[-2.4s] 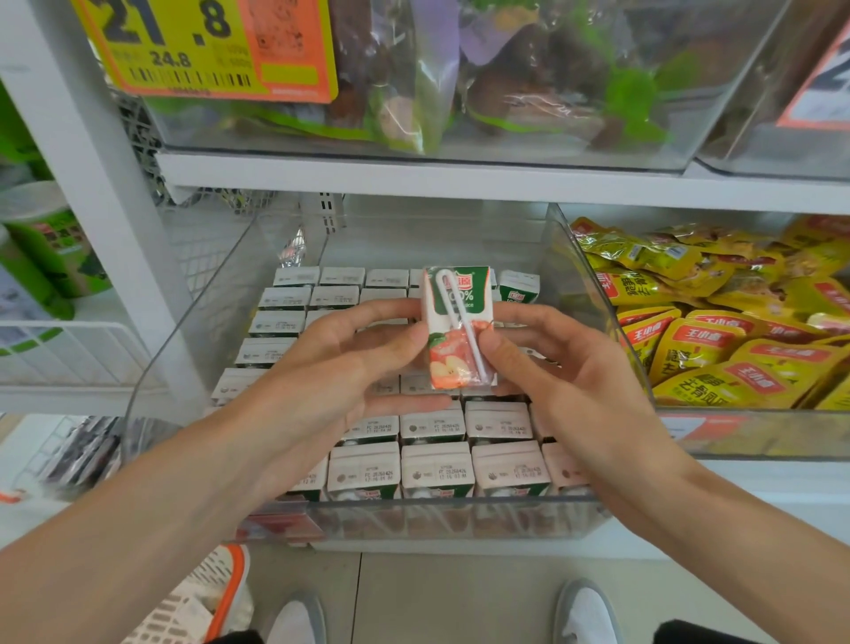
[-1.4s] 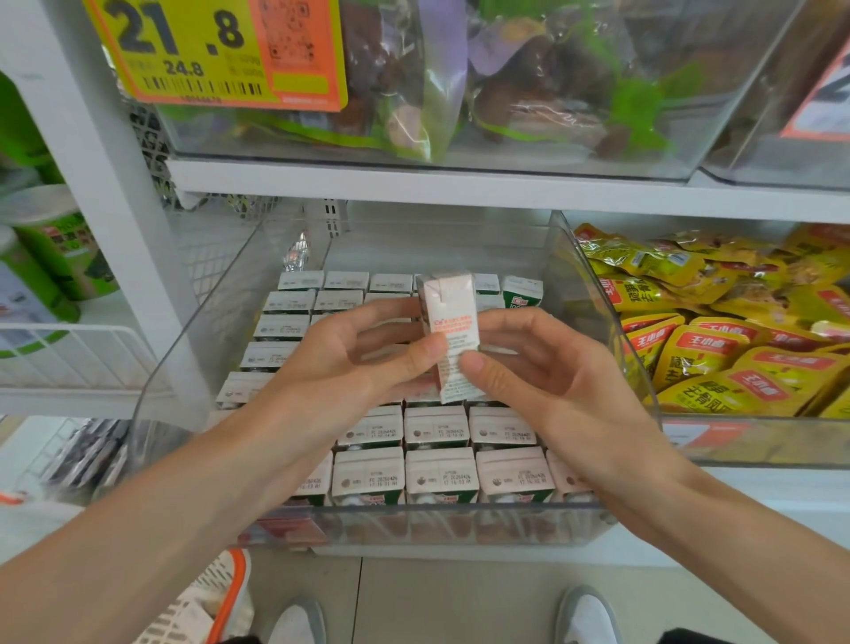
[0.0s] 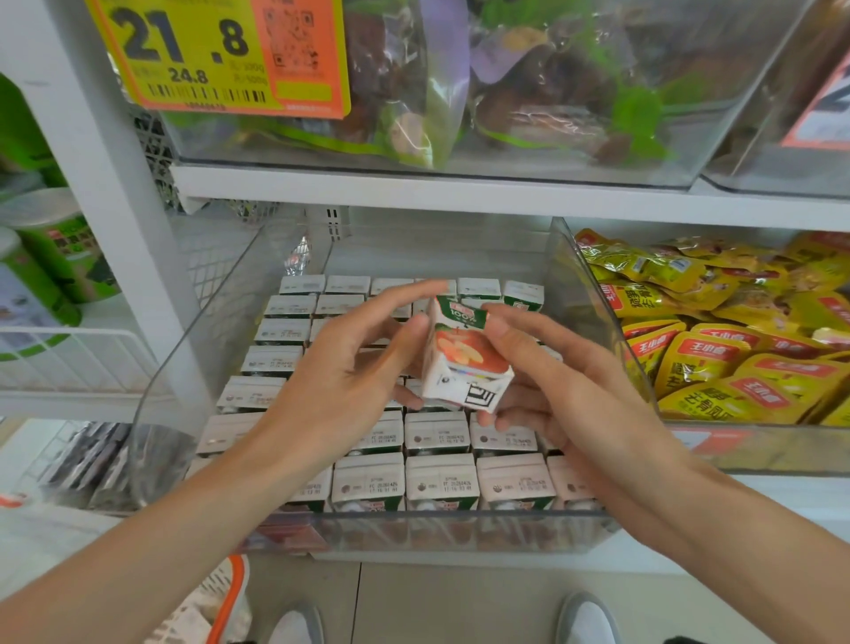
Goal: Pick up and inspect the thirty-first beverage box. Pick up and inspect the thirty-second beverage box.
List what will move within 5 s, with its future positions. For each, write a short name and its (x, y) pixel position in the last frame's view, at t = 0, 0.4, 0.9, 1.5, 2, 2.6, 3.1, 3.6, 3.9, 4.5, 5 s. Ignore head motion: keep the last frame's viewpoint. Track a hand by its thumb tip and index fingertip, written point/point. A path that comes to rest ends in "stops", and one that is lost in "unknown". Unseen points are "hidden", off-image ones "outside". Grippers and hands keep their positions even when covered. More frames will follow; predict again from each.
small apple juice carton: (466, 353) (459, 346) (460, 336) (470, 348) (444, 292) (537, 278) (529, 308) stops
small peach juice carton: hidden hidden hidden hidden (501, 303) hidden hidden (482, 309) (485, 292) (395, 350) (431, 376)
left hand: (423, 319)/(449, 282) (417, 319)/(458, 307) (428, 327)/(443, 301) (470, 387)/(492, 269) (450, 311)/(450, 259) (541, 286)/(538, 253) (522, 309)/(527, 286) (472, 318)/(477, 293) (481, 295)/(478, 275) (372, 305)/(376, 324) (423, 325)/(438, 342)
right hand: (490, 317)/(475, 309) (494, 305)/(463, 341) (479, 352)/(488, 316) (467, 416)/(464, 321) (498, 401)/(494, 327) (495, 438)/(472, 417) (491, 436)/(463, 412) (488, 436)/(467, 401) (490, 435)/(466, 395) (480, 413)/(466, 358) (449, 363)/(446, 343)

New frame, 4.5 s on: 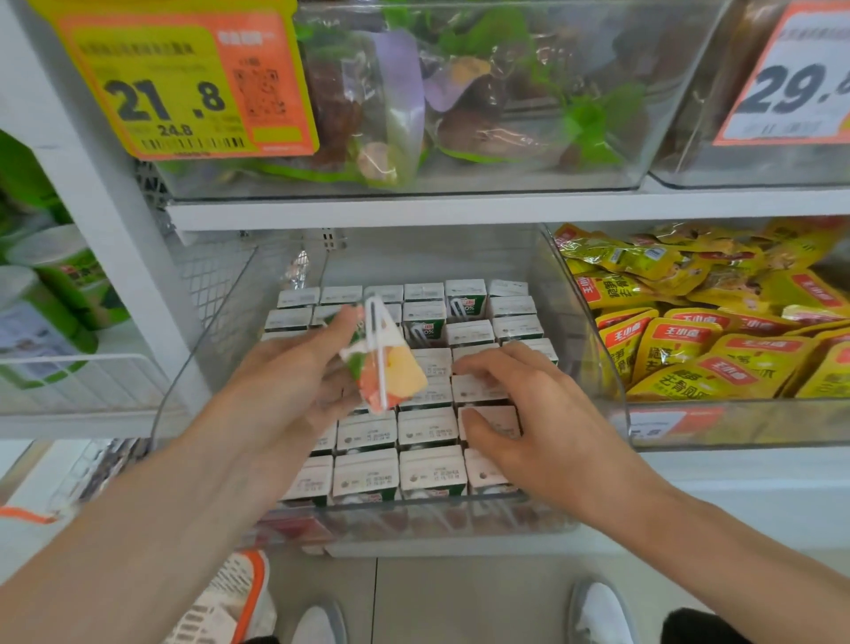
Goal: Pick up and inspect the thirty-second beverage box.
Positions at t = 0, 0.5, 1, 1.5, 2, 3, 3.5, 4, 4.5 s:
small peach juice carton: (382, 355) (416, 376) (430, 359) (425, 347) (428, 345) (433, 343) (432, 331) (433, 346) (433, 346)
left hand: (358, 315)/(365, 332) (404, 330)/(421, 345) (398, 356)/(424, 328) (412, 334)/(446, 337) (411, 327)/(437, 331) (409, 352)/(413, 323) (411, 346)/(435, 334) (417, 354)/(416, 322) (427, 379)/(418, 317)
right hand: (465, 407)/(450, 357) (432, 364)/(430, 344) (453, 357)/(458, 345) (423, 379)/(441, 339) (441, 365)/(452, 335) (451, 358)/(450, 333) (461, 349)/(442, 341) (457, 351)/(449, 336) (445, 382)/(445, 331)

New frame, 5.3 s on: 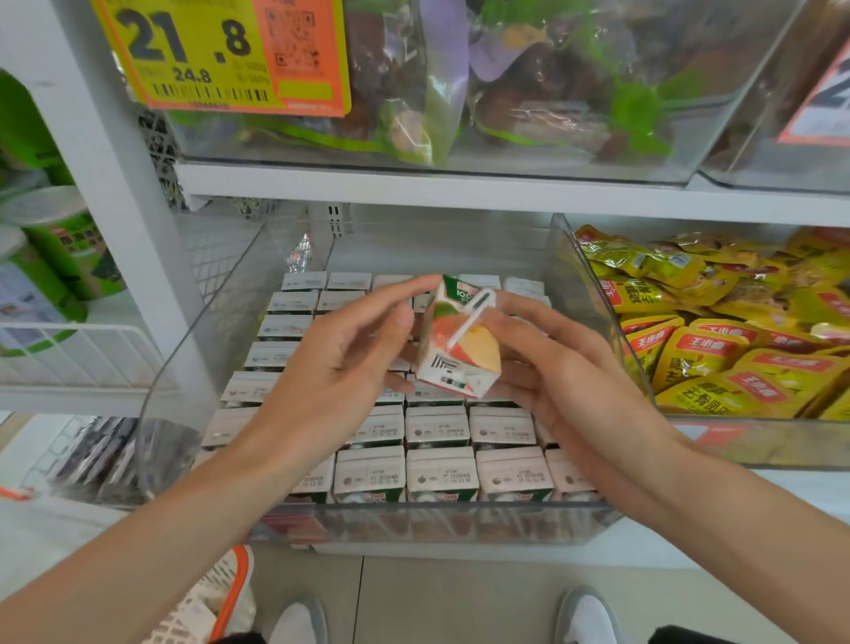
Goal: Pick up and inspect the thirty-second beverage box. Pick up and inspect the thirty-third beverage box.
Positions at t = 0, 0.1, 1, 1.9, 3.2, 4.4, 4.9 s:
small peach juice carton: (460, 337) (467, 344) (460, 338) (494, 275) hidden hidden hidden
small apple juice carton: hidden hidden hidden (429, 310) (429, 309) (451, 347) (456, 358)
left hand: (412, 313)/(445, 276) (419, 315)/(450, 280) (449, 376)/(436, 301) (396, 383)/(408, 361) (393, 379)/(406, 365) (411, 325)/(442, 334) (417, 355)/(441, 344)
right hand: (485, 315)/(471, 303) (480, 314)/(457, 331) (448, 329)/(444, 285) (491, 269)/(476, 238) (431, 326)/(429, 285) (488, 344)/(485, 333) (489, 355)/(488, 354)

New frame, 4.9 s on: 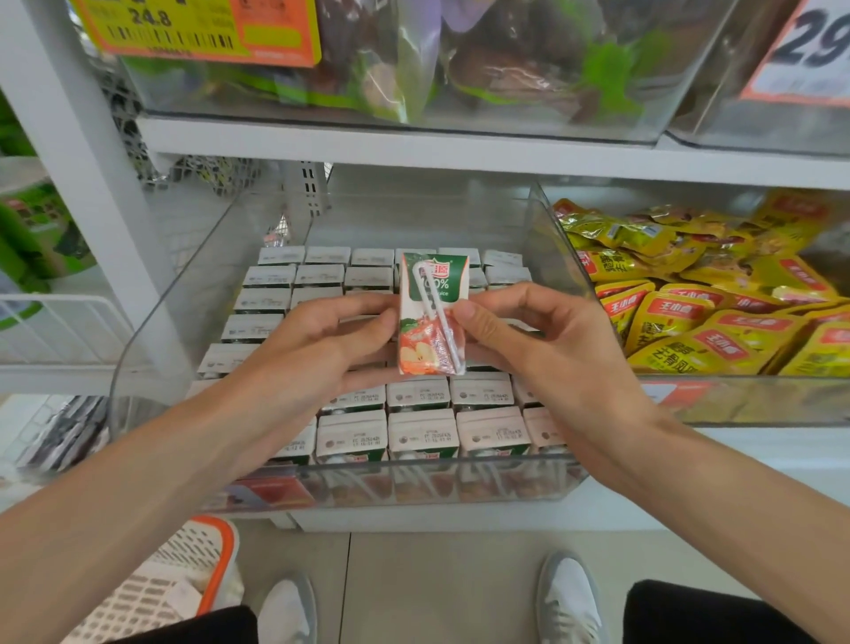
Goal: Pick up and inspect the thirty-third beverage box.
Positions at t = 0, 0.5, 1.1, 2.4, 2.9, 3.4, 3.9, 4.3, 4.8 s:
small apple juice carton: (433, 313) (428, 303) (422, 304) (412, 286) (418, 285) (412, 295) (406, 291) (410, 294) (426, 302)
left hand: (396, 321)/(420, 311) (405, 315)/(418, 297) (396, 302)/(429, 302) (388, 308)/(398, 286) (378, 302)/(395, 281) (404, 310)/(417, 284) (405, 296)/(395, 281) (406, 325)/(386, 266) (425, 333)/(409, 277)
right hand: (467, 317)/(466, 318) (470, 304)/(459, 307) (449, 306)/(444, 297) (457, 316)/(453, 296) (464, 316)/(454, 294) (472, 339)/(435, 309) (433, 303)/(416, 298) (430, 339)/(426, 296) (443, 338)/(441, 280)

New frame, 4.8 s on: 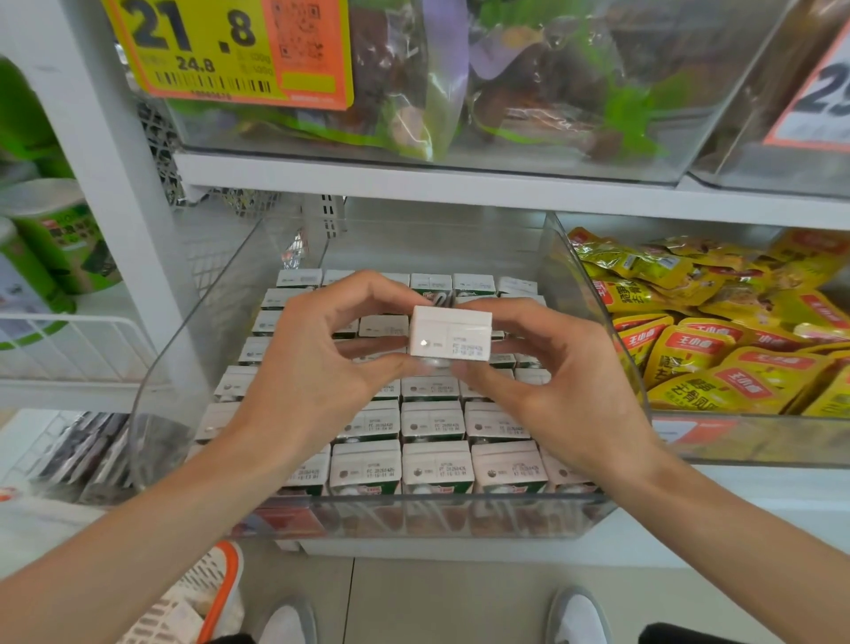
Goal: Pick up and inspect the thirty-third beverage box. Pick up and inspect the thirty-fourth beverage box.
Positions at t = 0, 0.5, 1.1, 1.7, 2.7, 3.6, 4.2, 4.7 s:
small apple juice carton: (449, 340) (456, 339) (455, 333) (436, 339) (433, 305) hidden hidden hidden
small apple juice carton: (380, 301) (380, 301) (380, 301) (380, 301) (380, 301) (377, 301) (404, 315) (438, 318)
left hand: (443, 365)/(429, 310) (406, 312)/(438, 282) (408, 314)/(444, 289) (424, 365)/(426, 310) (347, 357)/(364, 334) (343, 352)/(358, 332) (396, 337)/(407, 286) (409, 323)/(436, 319)
right hand: (460, 369)/(459, 311) (475, 311)/(452, 316) (473, 308)/(452, 321) (428, 367)/(426, 296) (433, 317)/(423, 283) (385, 308)/(392, 292) (440, 301)/(437, 275) (479, 334)/(475, 328)

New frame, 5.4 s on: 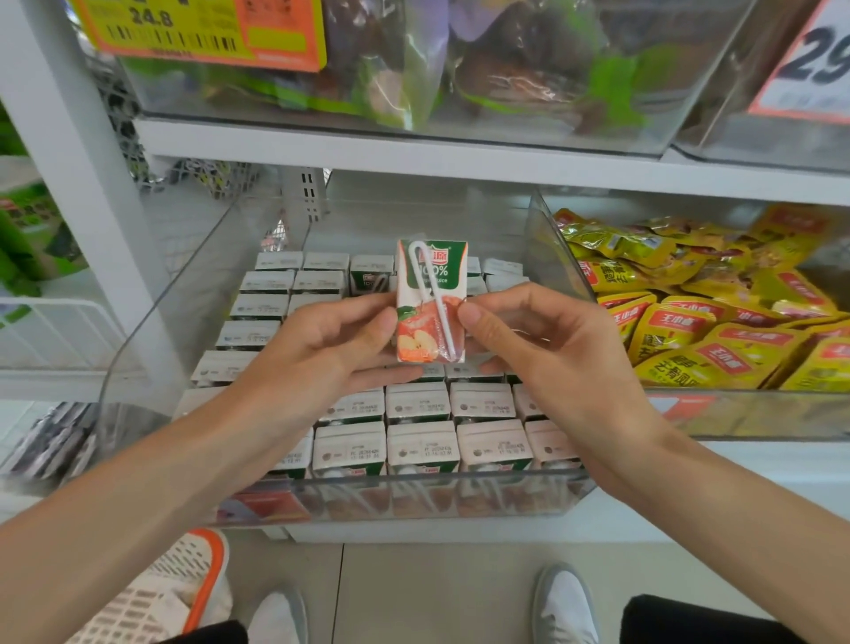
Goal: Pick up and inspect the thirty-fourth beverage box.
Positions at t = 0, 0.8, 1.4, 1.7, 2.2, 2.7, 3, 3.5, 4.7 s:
small apple juice carton: (432, 301) (416, 304) (420, 305) (412, 311) (408, 307) (419, 298) (411, 293) (396, 295) (421, 314)
left hand: (393, 320)/(420, 301) (408, 317)/(426, 296) (394, 325)/(409, 290) (396, 346)/(401, 297) (407, 339)/(406, 295) (384, 315)/(401, 284) (387, 309)/(395, 279) (396, 301)/(417, 298) (432, 346)/(396, 293)
right hand: (472, 318)/(468, 315) (451, 319)/(440, 309) (449, 333)/(441, 306) (447, 336)/(445, 309) (460, 318)/(436, 301) (461, 311)/(454, 292) (469, 319)/(443, 290) (450, 327)/(434, 286) (435, 356)/(432, 291)

